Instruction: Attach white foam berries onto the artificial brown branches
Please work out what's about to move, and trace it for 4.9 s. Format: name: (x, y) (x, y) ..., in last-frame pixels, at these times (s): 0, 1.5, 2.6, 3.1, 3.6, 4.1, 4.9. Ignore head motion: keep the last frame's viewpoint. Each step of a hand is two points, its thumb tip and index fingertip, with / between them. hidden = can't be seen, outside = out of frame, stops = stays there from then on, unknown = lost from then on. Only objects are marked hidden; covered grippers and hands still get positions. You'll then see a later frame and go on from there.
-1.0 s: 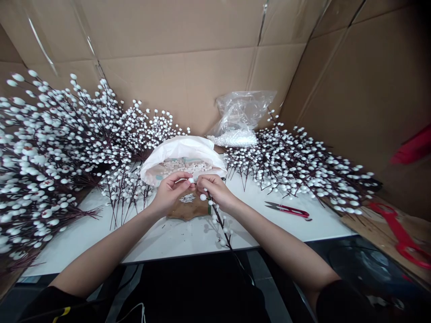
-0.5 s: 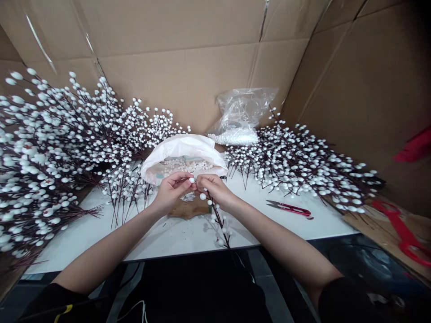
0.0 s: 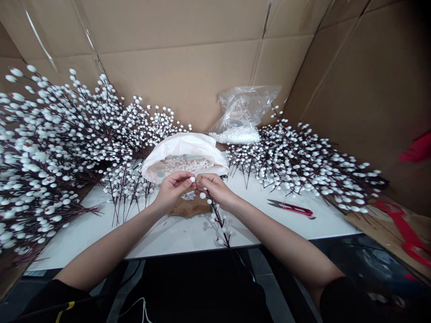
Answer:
brown branch full of white berries: (217, 214) (215, 215) (151, 160) hidden hidden hidden hidden
left hand: (192, 180)/(193, 177) (191, 181)/(192, 178) (176, 173)/(180, 170) (191, 200)/(193, 201) (192, 198)/(191, 197) (193, 193)/(195, 195) (197, 197)/(198, 199)
right hand: (198, 184)/(205, 190) (196, 183)/(201, 191) (124, 115)/(132, 126) unknown

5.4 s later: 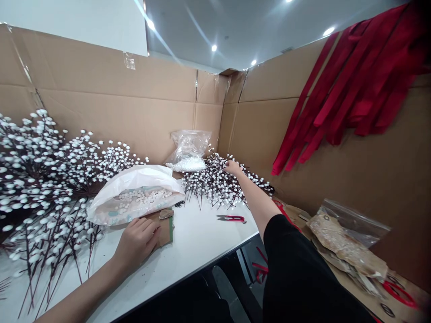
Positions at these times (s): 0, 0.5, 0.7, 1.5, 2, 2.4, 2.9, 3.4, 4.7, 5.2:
brown branch with sparse white berries: hidden hidden hidden (255, 165) (190, 213) (142, 183) (132, 181) (132, 181) (141, 181) (134, 182)
small folded cardboard glue scrap: (166, 214) (166, 214) (166, 214) (166, 214) (166, 214) (166, 215) (165, 216) (151, 223) (150, 228) (161, 203)
left hand: (158, 230)/(158, 231) (159, 230)/(160, 232) (159, 229)/(160, 232) (155, 226)/(159, 224) (152, 223)/(158, 213) (134, 211)/(138, 217) (130, 210)/(135, 218) (129, 210)/(134, 216) (133, 211)/(138, 217) (132, 210)/(137, 214)
right hand: (224, 167)/(227, 165) (244, 167)/(246, 165) (248, 170)/(250, 169) (246, 151)/(245, 152) (179, 204)/(178, 212) (163, 212)/(162, 211) (165, 218)/(158, 216) (148, 227)/(144, 228) (149, 230)/(147, 230) (153, 208)/(157, 200)

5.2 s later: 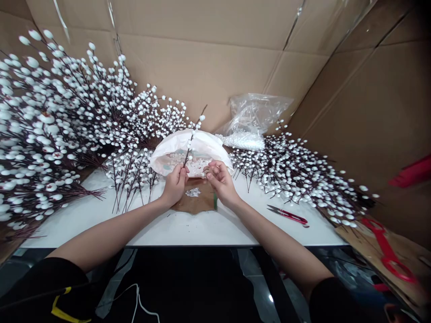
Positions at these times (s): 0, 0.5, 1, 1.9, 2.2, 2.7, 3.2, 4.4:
brown branch with sparse white berries: (191, 142) (204, 140) (207, 142) (210, 142) (211, 144) (209, 141) (208, 141) (210, 146)
small folded cardboard glue scrap: (209, 170) (213, 171) (211, 172) (210, 174) (210, 174) (211, 173) (219, 169) (226, 155)
left hand: (186, 168)/(189, 173) (197, 175)/(197, 178) (197, 176)/(195, 182) (198, 177)/(197, 184) (198, 177)/(198, 185) (197, 176)/(200, 181) (198, 176)/(199, 179) (199, 178)/(197, 183)
right hand: (207, 173)/(211, 166) (212, 172)/(213, 168) (210, 172)/(210, 171) (209, 173)/(209, 172) (210, 173)/(210, 171) (211, 173)/(211, 173) (220, 167)/(220, 169) (221, 154)/(222, 156)

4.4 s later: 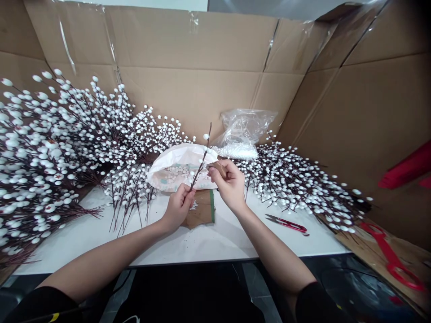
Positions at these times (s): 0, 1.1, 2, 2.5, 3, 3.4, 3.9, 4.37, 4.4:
brown branch with sparse white berries: (203, 161) (204, 160) (204, 161) (205, 158) (209, 159) (212, 163) stops
small folded cardboard glue scrap: (217, 169) (220, 167) (216, 173) (226, 168) (231, 161) (232, 163) stops
right hand: (212, 168)/(213, 170) (214, 168)/(216, 167) (210, 175)/(217, 176) (221, 168)/(226, 170) (236, 156)/(236, 164) (235, 155)/(239, 165) (235, 156)/(240, 168) stops

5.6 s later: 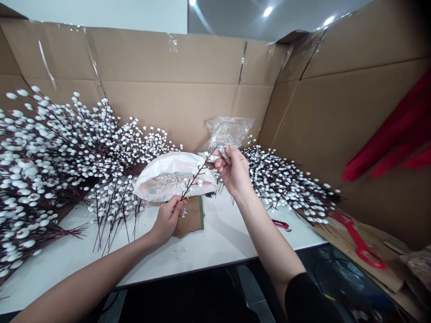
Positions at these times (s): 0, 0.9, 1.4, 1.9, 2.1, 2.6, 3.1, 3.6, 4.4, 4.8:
right hand: (224, 148)/(226, 153) (226, 148)/(231, 156) (226, 148)/(227, 156) (226, 150)/(228, 158) (225, 150)/(229, 157) (225, 151)/(230, 159) (226, 152)/(231, 159) (227, 153)/(232, 160) (228, 154)/(234, 160) (229, 157)/(234, 161)

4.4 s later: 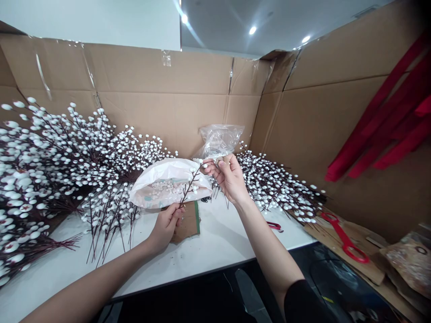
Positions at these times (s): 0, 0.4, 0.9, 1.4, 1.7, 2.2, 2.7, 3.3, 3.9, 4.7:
brown branch with sparse white berries: (196, 174) (197, 175) (200, 179) (202, 183) (203, 183) (203, 183) (204, 185) (203, 185) (204, 185) (206, 189)
small folded cardboard glue scrap: (220, 163) (222, 164) (223, 166) (223, 167) (224, 166) (230, 162) (230, 163) (229, 167) stops
left hand: (180, 210)/(184, 214) (181, 210)/(184, 216) (185, 214)/(187, 223) (187, 218)/(188, 228) stops
right hand: (219, 160)/(225, 166) (221, 163)/(226, 167) (220, 164)/(224, 168) (220, 166)/(224, 169) (220, 167)/(225, 167) (226, 162)/(232, 163) (227, 162)/(231, 167) (225, 164)/(231, 169) stops

